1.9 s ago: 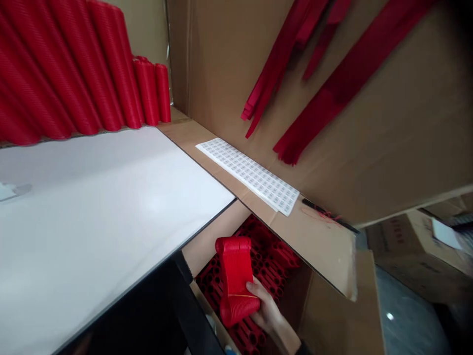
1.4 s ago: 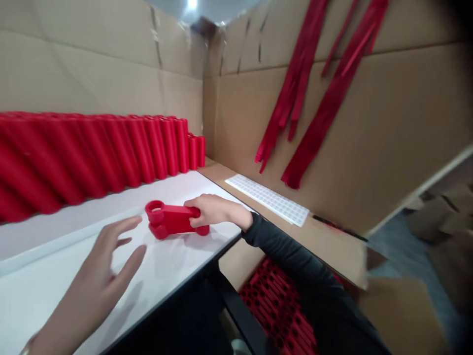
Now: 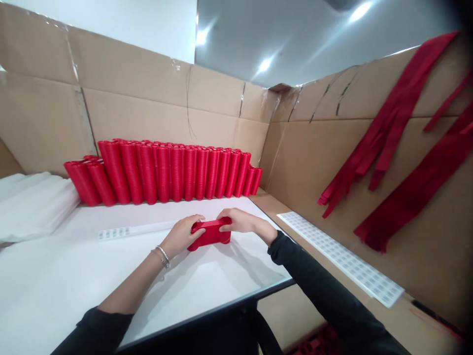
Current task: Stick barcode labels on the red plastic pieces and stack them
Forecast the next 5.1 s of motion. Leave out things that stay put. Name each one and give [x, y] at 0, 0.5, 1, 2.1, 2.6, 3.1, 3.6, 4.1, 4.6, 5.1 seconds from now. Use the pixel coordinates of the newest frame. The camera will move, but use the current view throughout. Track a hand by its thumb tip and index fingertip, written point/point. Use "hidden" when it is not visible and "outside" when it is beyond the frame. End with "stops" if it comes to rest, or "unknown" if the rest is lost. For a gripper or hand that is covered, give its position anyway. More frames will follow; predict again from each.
small bunch of red plastic wrenches: hidden [199, 209] [126, 226] [143, 219] [138, 222] [138, 221] [138, 222] [142, 231] [146, 228] [139, 230]
left hand: [203, 228]/[206, 222] [191, 209]/[192, 206] [123, 205]/[120, 207] [129, 219]/[130, 224] [132, 218]/[134, 223] [134, 215]/[129, 208] [112, 213]/[119, 209] [123, 227]/[128, 226] [126, 227]/[126, 230] [135, 222]/[136, 227]
right hand: [223, 228]/[218, 223] [213, 218]/[212, 213] [131, 237]/[132, 239] [149, 230]/[146, 230] [142, 233]/[138, 230] [141, 232]/[137, 233] [153, 232]/[145, 229] [159, 234]/[149, 229] [162, 233]/[153, 229] [155, 234]/[144, 228]

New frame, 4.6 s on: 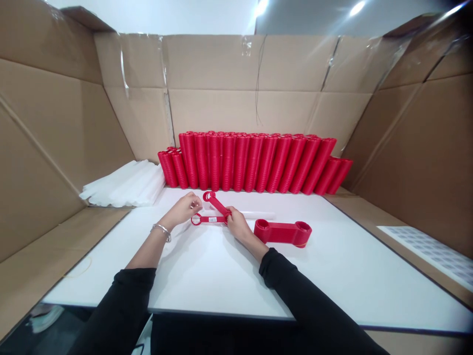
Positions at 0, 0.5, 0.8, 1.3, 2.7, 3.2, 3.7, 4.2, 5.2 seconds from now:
left hand: [202, 207]/[201, 210] [211, 205]/[210, 208] [211, 204]/[209, 209] [207, 196]/[202, 189] [198, 212]/[200, 213] [207, 206]/[205, 209] [210, 206]/[208, 208] [210, 205]/[209, 208] [194, 199]/[196, 199]

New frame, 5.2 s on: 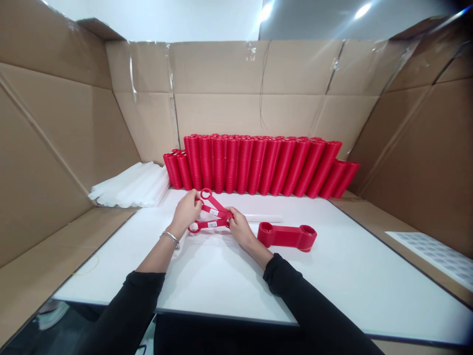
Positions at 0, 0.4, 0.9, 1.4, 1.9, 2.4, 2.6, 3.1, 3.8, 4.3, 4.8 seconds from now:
small bunch of red plastic wrenches: [214, 216] [212, 220] [212, 220] [208, 222] [209, 221] [209, 219] [209, 219] [208, 222] stops
left hand: [198, 201]/[201, 201] [197, 214]/[199, 214] [205, 207]/[204, 210] [210, 206]/[209, 209] [212, 205]/[210, 209] [198, 196]/[199, 193] [194, 201]/[198, 196] [193, 215]/[195, 217] [207, 204]/[205, 206] [207, 203]/[206, 206] [200, 195]/[196, 188]

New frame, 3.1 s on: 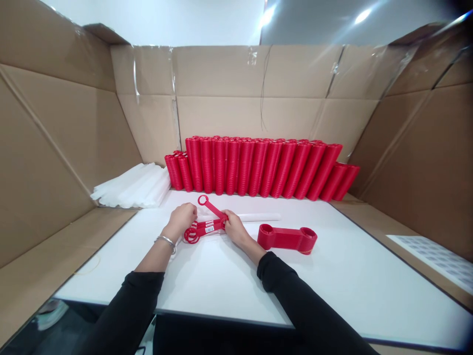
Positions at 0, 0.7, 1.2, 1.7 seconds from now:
left hand: [193, 216]/[196, 218] [208, 205]/[206, 207] [208, 205]/[207, 207] [201, 196]/[197, 190]

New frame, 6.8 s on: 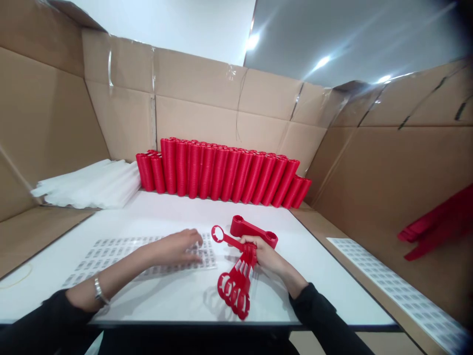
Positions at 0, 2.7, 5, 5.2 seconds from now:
sheet of barcode labels: [140, 256] [206, 252] [213, 257] [211, 256]
left hand: [199, 262]/[201, 249] [205, 248]/[204, 256] [202, 249]/[213, 257] [204, 246]/[213, 253]

